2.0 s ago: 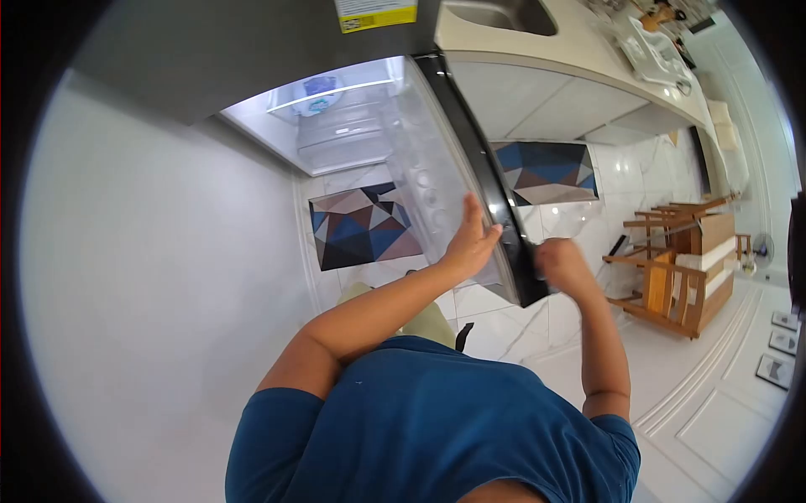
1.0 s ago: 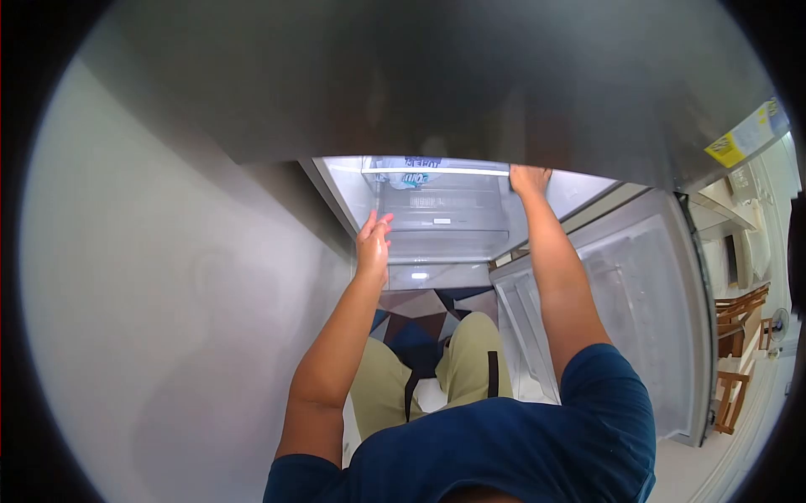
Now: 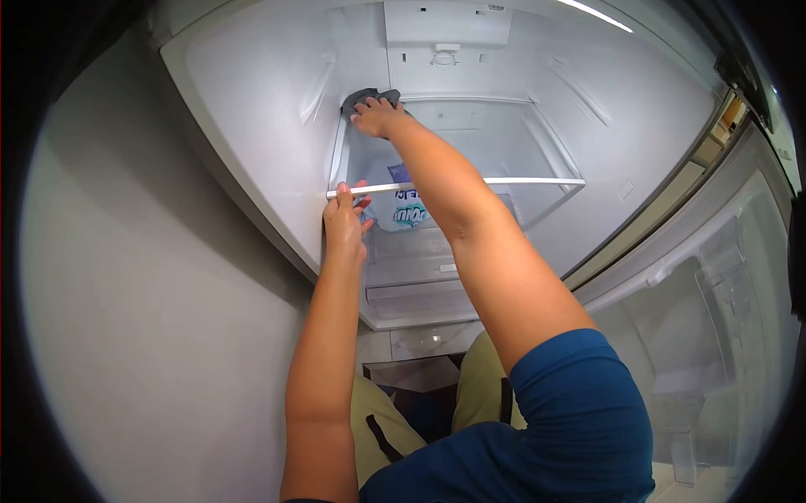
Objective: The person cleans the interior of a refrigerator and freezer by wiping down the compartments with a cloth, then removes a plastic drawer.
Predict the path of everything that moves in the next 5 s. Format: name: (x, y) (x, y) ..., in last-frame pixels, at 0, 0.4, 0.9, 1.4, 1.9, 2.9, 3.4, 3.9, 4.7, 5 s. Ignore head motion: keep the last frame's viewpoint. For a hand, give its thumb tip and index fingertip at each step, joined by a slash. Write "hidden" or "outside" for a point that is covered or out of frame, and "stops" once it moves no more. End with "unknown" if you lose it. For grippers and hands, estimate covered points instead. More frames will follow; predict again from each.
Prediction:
dark gray cloth: (370, 103) (517, 100) (470, 81) (452, 76) (466, 77) (418, 107) (390, 145) (561, 195) (509, 115) (509, 114)
left hand: (343, 180)/(360, 184) (344, 182)/(360, 184) (343, 182)/(353, 184) (342, 183)/(360, 186) (342, 182)/(358, 187) (341, 182)/(353, 191) (342, 181)/(356, 190) (342, 182)/(357, 189) (342, 184)/(340, 183) (341, 185)/(341, 183)
right hand: (352, 116)/(357, 104) (506, 97)/(512, 97) (473, 69)/(475, 71) (457, 68)/(459, 65) (459, 82)/(454, 73) (401, 130)/(401, 124) (371, 174)/(387, 151) (550, 209)/(553, 197) (511, 126)/(513, 121) (511, 126)/(514, 121)

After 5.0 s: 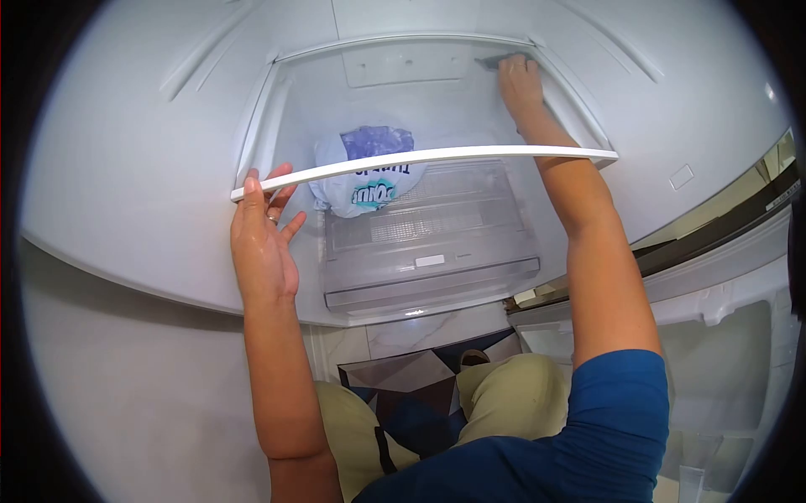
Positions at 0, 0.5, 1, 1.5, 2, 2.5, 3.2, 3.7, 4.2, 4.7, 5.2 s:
dark gray cloth: (502, 60) (482, 56) (278, 141) (303, 125) (289, 96) (304, 114) (401, 178) (519, 158) (506, 114) (495, 148) (495, 124)
left hand: (247, 182)/(260, 172) (266, 194)/(280, 176) (285, 234)/(257, 200) (302, 195)/(279, 150) (302, 200)/(273, 153) (299, 199)/(270, 153) (331, 273)/(320, 240) (366, 250)/(363, 220) (369, 251)/(361, 224) stops
right hand: (505, 76)/(509, 69) (491, 71)/(492, 65) (284, 185)/(269, 156) (295, 97)/(289, 80) (299, 89)/(289, 79) (311, 79)/(302, 71) (436, 170)/(423, 143) (530, 88)/(534, 83) (513, 58)/(516, 60) (503, 106)/(506, 103) (482, 132)/(490, 125)

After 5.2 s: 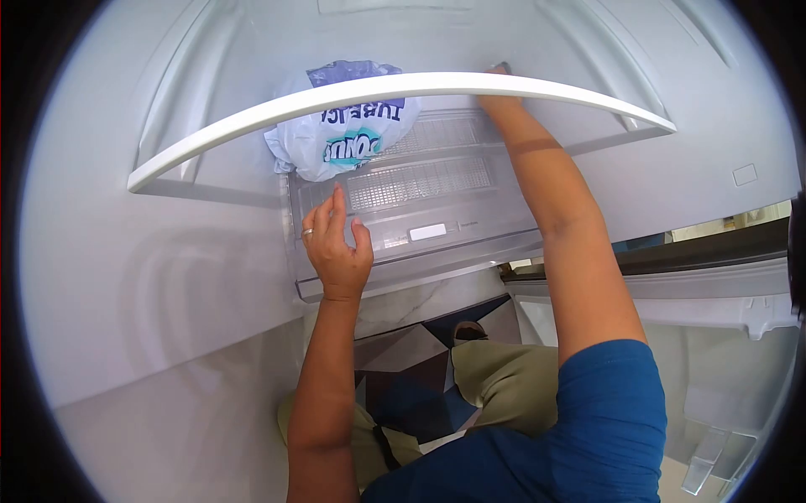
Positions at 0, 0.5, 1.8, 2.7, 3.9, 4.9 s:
dark gray cloth: (501, 68) (501, 66) (504, 91) (504, 91) hidden (493, 92)
white printed plastic ice bag: (345, 122) (345, 122) (354, 78) (393, 157) (414, 186) (307, 220)
left hand: (355, 225)/(340, 187) (355, 223)/(340, 185) (294, 91)/(289, 87) (380, 186)/(373, 111) (384, 163)/(414, 148) (309, 247)/(288, 205)
right hand: (482, 76)/(490, 69) (486, 75)/(495, 70) (455, 69)/(469, 70) (450, 108)/(447, 80) (461, 220)/(471, 183) (444, 105)/(434, 82)

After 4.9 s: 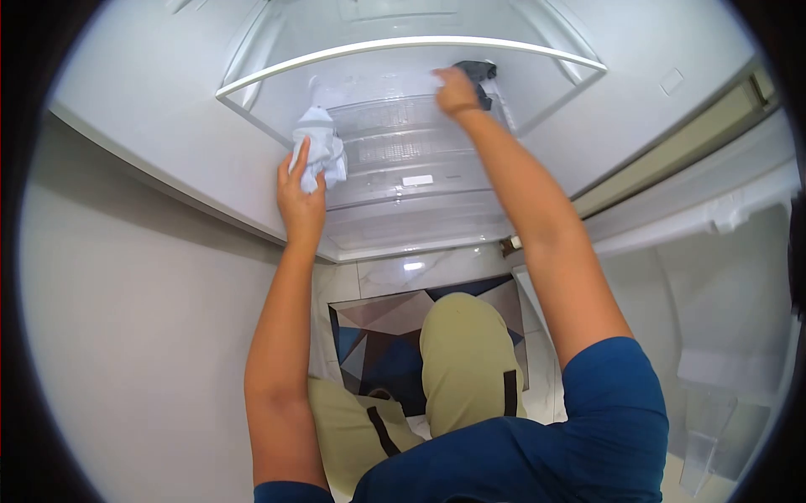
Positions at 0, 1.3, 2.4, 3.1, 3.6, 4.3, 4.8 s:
dark gray cloth: (476, 75) (322, 111) (318, 118) (318, 118) (318, 118) (322, 121) (329, 114)
white printed plastic ice bag: (319, 148) (318, 172) (336, 172) (345, 179) (342, 162) (350, 179) (337, 175)
left hand: (319, 175)/(307, 139) (330, 228)/(329, 184) (309, 182)/(299, 174) (310, 191)/(311, 180) (321, 204)/(304, 186) (361, 212)/(344, 183) (362, 225)/(346, 191)
right hand: (438, 88)/(429, 71) (308, 130)/(312, 114) (338, 153)/(338, 134) (375, 183)/(351, 160) (374, 111)/(368, 92) (329, 121)/(328, 106) (324, 119)/(324, 106)

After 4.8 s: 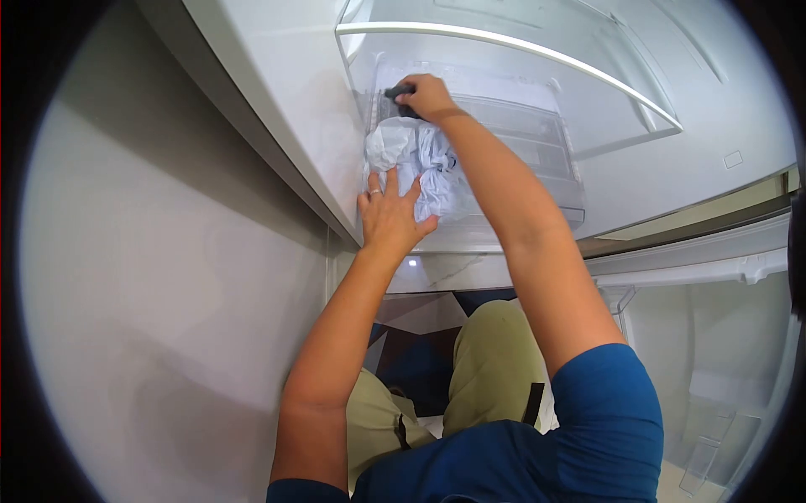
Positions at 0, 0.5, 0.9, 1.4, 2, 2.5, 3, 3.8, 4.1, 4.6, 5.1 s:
dark gray cloth: (402, 97) (467, 97) (433, 87) (429, 133) (425, 133) (440, 112) (481, 118) (524, 127) (537, 129) (509, 127) (496, 135)
white printed plastic ice bag: (411, 163) (430, 166) (423, 160) (427, 175) (424, 173) (433, 170) (433, 160) (444, 151) stops
left hand: (429, 221)/(416, 183) (427, 214)/(418, 177) (425, 196)/(435, 169) (435, 206)/(444, 171) (431, 198)/(442, 176) (421, 201)/(380, 152) (407, 173)/(402, 146) (402, 189)/(398, 160) stops
right hand: (395, 101)/(396, 87) (459, 97)/(461, 91) (422, 70)/(420, 63) (409, 114)/(410, 122) (397, 113)/(411, 135) (415, 107)/(428, 131) (442, 72)/(447, 105) (526, 124)/(526, 111) (545, 124)/(545, 118) (513, 126)/(508, 123) (488, 126)/(482, 120)

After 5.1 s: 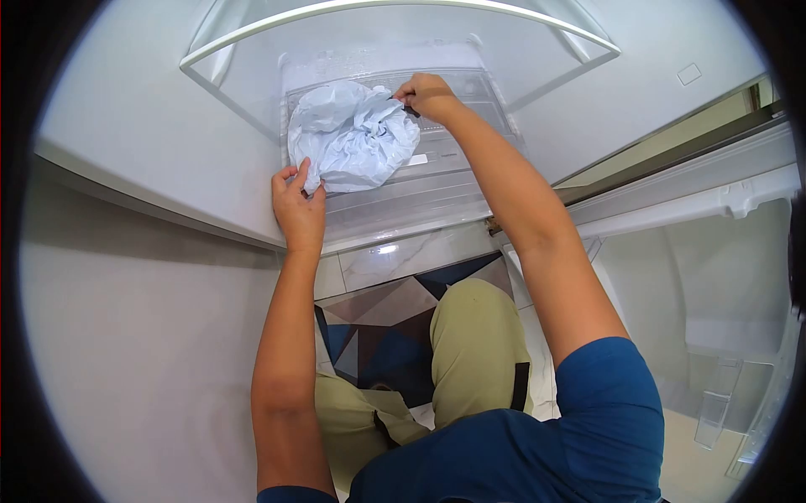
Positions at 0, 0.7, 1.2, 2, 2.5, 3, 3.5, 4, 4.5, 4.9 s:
dark gray cloth: (411, 106) (439, 93) (475, 87) (318, 85) (313, 96) (308, 102) (309, 100) (348, 77) (478, 93) (480, 76)
white printed plastic ice bag: (353, 136) (352, 136) (352, 136) (342, 146) (338, 149) (337, 151) (338, 151) (343, 142) (346, 138) (349, 137)
right hand: (401, 99)/(394, 94) (445, 95)/(446, 91) (464, 91)/(479, 79) (294, 86)/(290, 80) (277, 92)/(297, 98) (264, 85)/(302, 101) (268, 80)/(305, 97) (340, 78)/(340, 53) (476, 94)/(491, 85) (478, 86)/(480, 74)

